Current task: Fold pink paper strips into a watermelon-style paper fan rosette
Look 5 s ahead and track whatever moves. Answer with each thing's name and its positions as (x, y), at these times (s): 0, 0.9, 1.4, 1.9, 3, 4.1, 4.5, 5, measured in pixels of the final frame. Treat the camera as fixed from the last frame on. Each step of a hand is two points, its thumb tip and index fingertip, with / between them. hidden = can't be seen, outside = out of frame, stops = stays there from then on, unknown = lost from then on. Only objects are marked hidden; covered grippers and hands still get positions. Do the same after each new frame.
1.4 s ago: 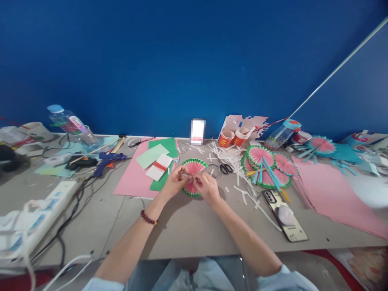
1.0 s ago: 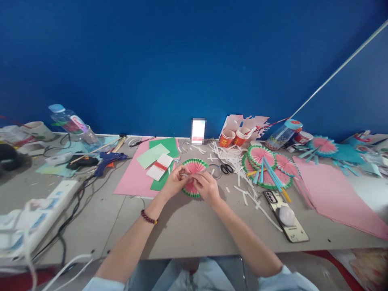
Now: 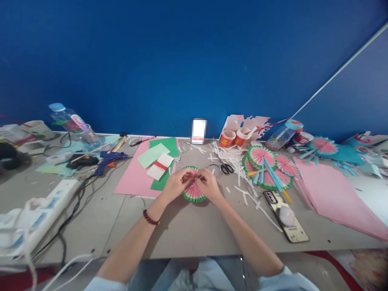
pink and green pleated paper rosette: (195, 184) (193, 183) (194, 183) (194, 185) (188, 181) (191, 181) (192, 177) (192, 175)
left hand: (192, 178)/(194, 176) (191, 178)/(192, 176) (190, 178)/(191, 177) (192, 179)/(192, 177) (184, 175)/(186, 174) (188, 175)/(190, 171) (186, 175)/(187, 176) (186, 174)/(186, 173)

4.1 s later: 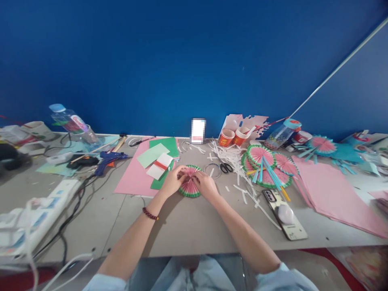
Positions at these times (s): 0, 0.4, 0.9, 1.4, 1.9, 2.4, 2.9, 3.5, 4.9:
pink and green pleated paper rosette: (191, 180) (191, 177) (192, 175) (192, 175) (191, 175) (191, 175) (192, 173) stops
right hand: (194, 178)/(190, 179) (196, 175)/(193, 176) (197, 173)/(194, 175) (197, 174)/(194, 175) (197, 174)/(193, 175) (196, 174)/(193, 176) (198, 173)/(193, 174) stops

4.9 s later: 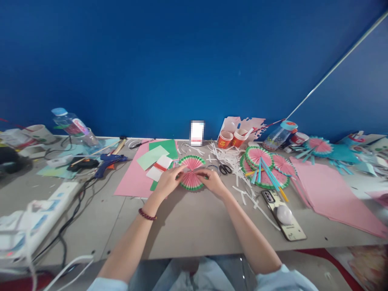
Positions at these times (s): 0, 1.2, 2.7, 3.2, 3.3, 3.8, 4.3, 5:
pink and green pleated paper rosette: (192, 172) (191, 178) stops
left hand: (183, 174)/(188, 167) (185, 178)/(189, 174) (185, 179)/(187, 175) (186, 179)/(188, 174) (186, 178)/(188, 175) (185, 178)/(187, 174) (184, 178)/(185, 179) (184, 178)/(186, 178)
right hand: (198, 176)/(193, 174) (201, 179)/(194, 171) (197, 178)/(196, 179) (197, 178)/(195, 178) (197, 178)/(195, 178) (198, 178)/(196, 179) (200, 177)/(197, 179) (205, 180)/(198, 177)

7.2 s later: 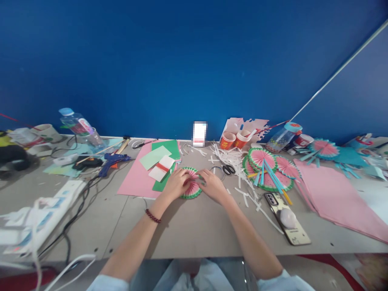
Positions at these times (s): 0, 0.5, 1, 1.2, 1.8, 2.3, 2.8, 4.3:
white double-sided tape roll: (216, 171) (214, 172) (207, 164) (199, 165) (195, 165) (191, 167) (196, 169) (207, 175)
left hand: (190, 181)/(193, 179) (175, 168)/(178, 167) (187, 174)/(191, 169) (190, 175)/(193, 168) (192, 176)/(192, 171) (190, 174)/(189, 172) (188, 172)/(189, 167) (190, 177)/(190, 178)
right hand: (200, 182)/(195, 176) (211, 174)/(210, 173) (211, 167)/(210, 167) (203, 171)/(202, 171) (197, 178)/(194, 175) (197, 178)/(194, 176) (194, 179)/(192, 178) (203, 179)/(199, 176)

